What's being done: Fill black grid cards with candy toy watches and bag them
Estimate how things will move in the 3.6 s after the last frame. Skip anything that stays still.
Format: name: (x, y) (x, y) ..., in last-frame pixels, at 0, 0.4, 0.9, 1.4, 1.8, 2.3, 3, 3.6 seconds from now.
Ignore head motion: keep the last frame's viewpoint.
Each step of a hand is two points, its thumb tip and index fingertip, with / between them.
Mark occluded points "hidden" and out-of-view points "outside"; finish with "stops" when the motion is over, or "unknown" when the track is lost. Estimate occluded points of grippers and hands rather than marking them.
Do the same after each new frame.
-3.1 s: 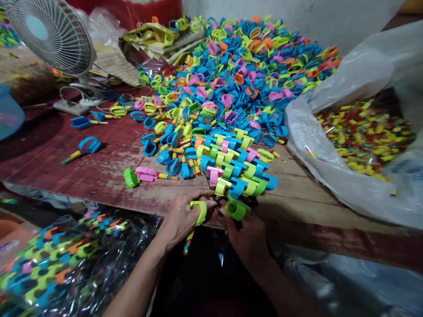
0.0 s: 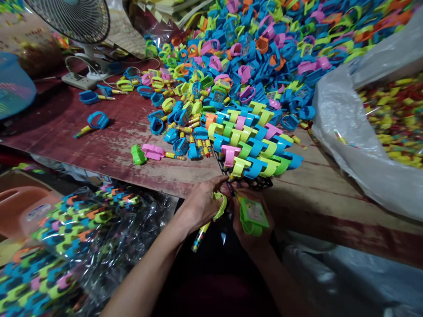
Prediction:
green toy watch with candy stick: (253, 216) (250, 188) (249, 187) (246, 180) (244, 180) (249, 185) stops
lime toy watch with candy stick: hidden (221, 205) (228, 207) (234, 197) (236, 198) (184, 217) (232, 221) (271, 197)
right hand: (235, 200)/(234, 192) (237, 191)/(234, 189) (241, 193)/(234, 186) (240, 192)/(233, 193) (233, 190)/(228, 180) (241, 210)/(238, 206) (237, 235)/(231, 229) (255, 193)/(251, 191)

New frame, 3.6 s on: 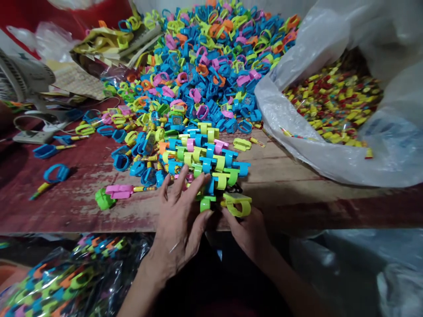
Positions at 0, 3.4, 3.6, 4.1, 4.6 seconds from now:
lime toy watch with candy stick: (238, 206) hidden (225, 198) (221, 196) (221, 196)
left hand: (205, 207)/(207, 176) (229, 199)/(209, 173) (225, 196)/(210, 174) (227, 216)/(183, 172) (203, 208)/(181, 183)

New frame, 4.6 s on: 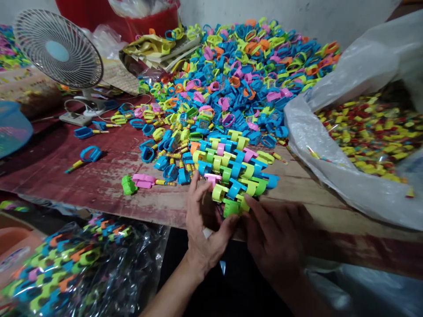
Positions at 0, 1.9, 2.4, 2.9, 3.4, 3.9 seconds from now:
pink toy watch with candy stick: (143, 180) (143, 180) (141, 181) (155, 206) (205, 263) (295, 224)
left hand: (232, 212)/(211, 183) (232, 210)/(216, 185) (146, 190)/(131, 176) (152, 201)/(153, 199) (218, 262)/(207, 255) (259, 229)/(266, 198)
right hand: (246, 210)/(244, 197) (235, 206)/(229, 190) (247, 215)/(239, 202) (207, 276)/(183, 263) (226, 265)/(217, 254) (281, 220)/(276, 220)

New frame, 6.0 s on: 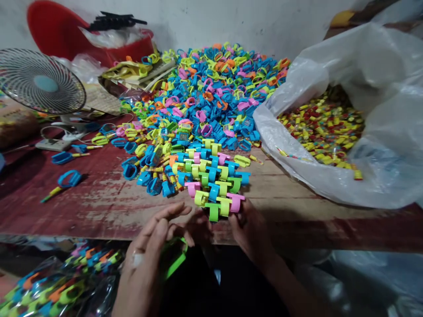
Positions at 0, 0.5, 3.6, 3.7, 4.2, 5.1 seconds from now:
black grid card of toy watches: (211, 179) (211, 179) (211, 179) (211, 179) (211, 179) (214, 169)
green toy watch without stick: (176, 258) (179, 287) (142, 197) stops
blue toy watch with candy stick: hidden hidden (195, 231) (215, 235) (250, 213) (250, 198)
left hand: (172, 218)/(180, 207) (162, 225)/(190, 228) (208, 233)/(208, 221) (234, 229)/(236, 221) (223, 229)/(224, 187) (236, 207)/(247, 195)
right hand: (236, 210)/(233, 202) (194, 281)/(177, 267) (282, 219)/(286, 195) (266, 236)/(253, 221) (277, 220)/(271, 213) (246, 202)/(240, 202)

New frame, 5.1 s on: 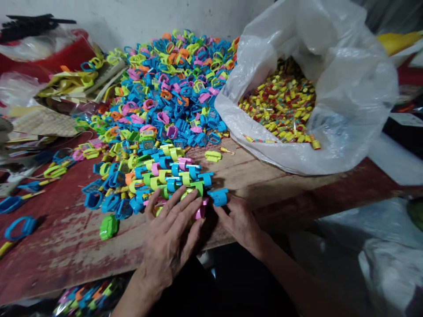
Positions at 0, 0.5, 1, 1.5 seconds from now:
blue toy watch with candy stick: (219, 197) (216, 196) (213, 197) (209, 198)
left hand: (198, 216)/(205, 202) (205, 216)/(210, 196) (206, 210)/(209, 188) (208, 215)/(200, 189)

